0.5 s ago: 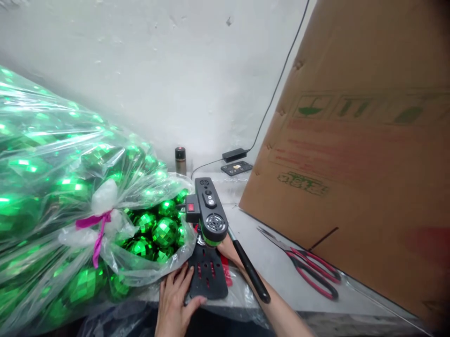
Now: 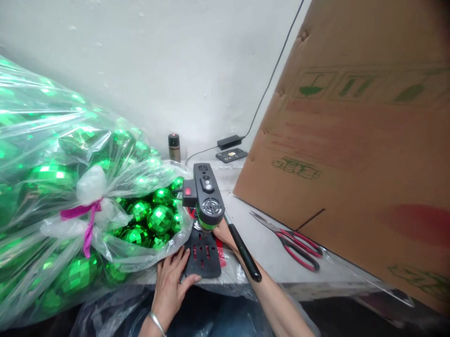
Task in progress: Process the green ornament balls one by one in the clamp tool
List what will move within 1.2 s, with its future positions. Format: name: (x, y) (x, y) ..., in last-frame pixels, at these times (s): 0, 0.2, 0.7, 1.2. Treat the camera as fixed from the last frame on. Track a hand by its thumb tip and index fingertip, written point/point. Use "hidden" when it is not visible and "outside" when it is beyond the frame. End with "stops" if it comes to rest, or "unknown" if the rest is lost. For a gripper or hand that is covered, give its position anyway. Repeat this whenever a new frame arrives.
left hand: (190, 272)/(189, 249) (192, 273)/(190, 250) (178, 283)/(183, 271) (167, 291)/(174, 292)

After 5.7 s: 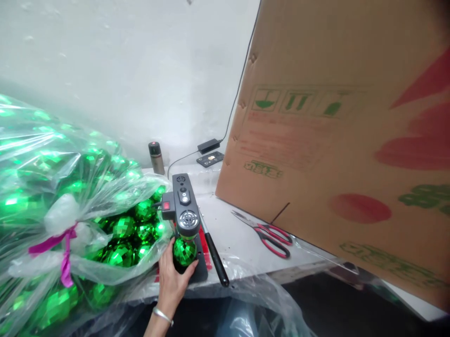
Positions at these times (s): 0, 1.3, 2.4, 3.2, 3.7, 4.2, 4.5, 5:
green faceted ornament ball: (185, 251) (188, 251) (192, 255) stops
left hand: (191, 256)/(174, 239) (190, 261)/(179, 239) (199, 262)/(185, 239) stops

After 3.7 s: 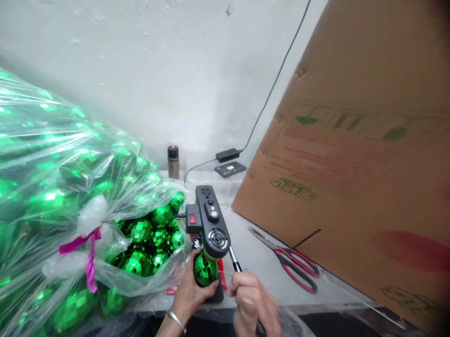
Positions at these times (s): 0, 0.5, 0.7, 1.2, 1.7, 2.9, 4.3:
green faceted ornament ball: hidden hidden hidden hidden hidden (179, 297) (224, 270)
right hand: (246, 293)/(232, 307) (247, 294)/(230, 306) (244, 299)/(228, 308) (246, 269)/(235, 288) (241, 277)/(235, 303) (242, 278)/(232, 301) (221, 280)/(244, 246)

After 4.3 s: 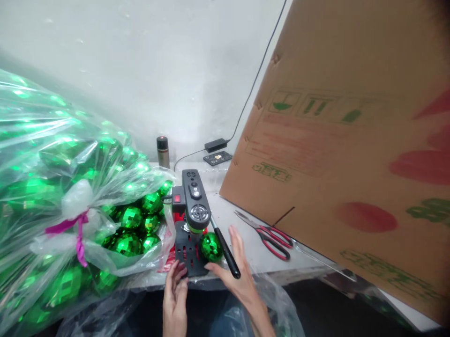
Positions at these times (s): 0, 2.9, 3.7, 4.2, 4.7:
green faceted ornament ball: (210, 247) (191, 247) stops
left hand: (184, 276)/(177, 263) (196, 256)/(183, 233) (199, 260)/(186, 235) stops
right hand: (208, 255)/(227, 225) (226, 293)/(219, 279) (220, 253)/(212, 268) stops

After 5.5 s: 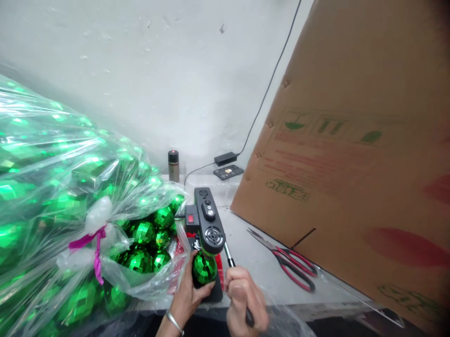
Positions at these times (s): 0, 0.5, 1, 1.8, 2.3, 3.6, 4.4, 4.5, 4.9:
green faceted ornament ball: (143, 232) (143, 232) (143, 232) (162, 270) (189, 272) (204, 270) stops
left hand: (209, 282)/(197, 253) (208, 280)/(195, 253) (169, 301)/(175, 285) (140, 270)/(153, 253) (188, 276)/(173, 259) (214, 278)/(198, 252) stops
right hand: (236, 287)/(224, 303) (238, 260)/(233, 284) (235, 270)/(231, 290) (237, 268)/(231, 292) (237, 269)/(229, 290) (237, 271)/(230, 291) (237, 282)/(226, 296) stops

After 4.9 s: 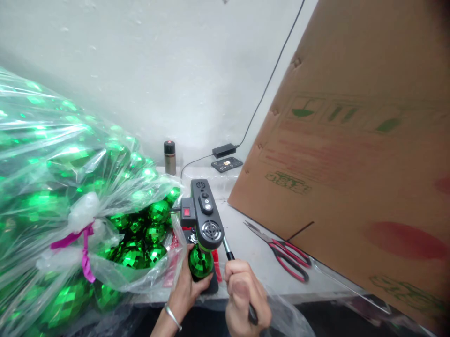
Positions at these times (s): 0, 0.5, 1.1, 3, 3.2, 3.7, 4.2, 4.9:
clear plastic bag of green balls: (70, 205) (70, 205) (70, 205) outside outside outside outside outside
right hand: (234, 278)/(224, 295) (236, 278)/(225, 296) (239, 278)/(225, 294) (104, 282)/(132, 237) (101, 278)/(129, 235) (92, 270)/(118, 231) (89, 265)/(112, 227) (124, 291)/(127, 263)

